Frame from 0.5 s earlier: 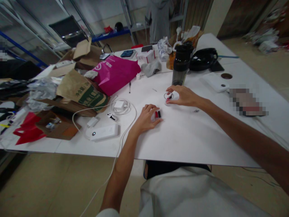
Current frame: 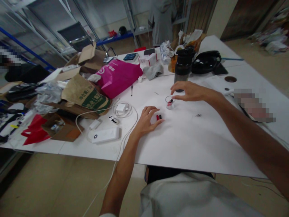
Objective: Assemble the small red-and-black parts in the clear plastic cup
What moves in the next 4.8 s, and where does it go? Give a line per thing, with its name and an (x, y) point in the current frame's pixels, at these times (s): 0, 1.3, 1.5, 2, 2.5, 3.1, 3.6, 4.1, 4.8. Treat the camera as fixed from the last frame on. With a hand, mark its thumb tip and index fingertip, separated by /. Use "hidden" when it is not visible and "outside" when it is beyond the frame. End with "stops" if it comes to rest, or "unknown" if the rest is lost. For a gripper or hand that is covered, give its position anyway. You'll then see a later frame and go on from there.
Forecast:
left hand: (163, 120)/(161, 111) (170, 99)/(171, 99) (168, 98)/(169, 97) (167, 96)/(169, 96) (167, 96)/(169, 96) (169, 98)/(170, 98) (168, 97)/(170, 97) (167, 97)/(170, 96) (169, 98)/(170, 94)

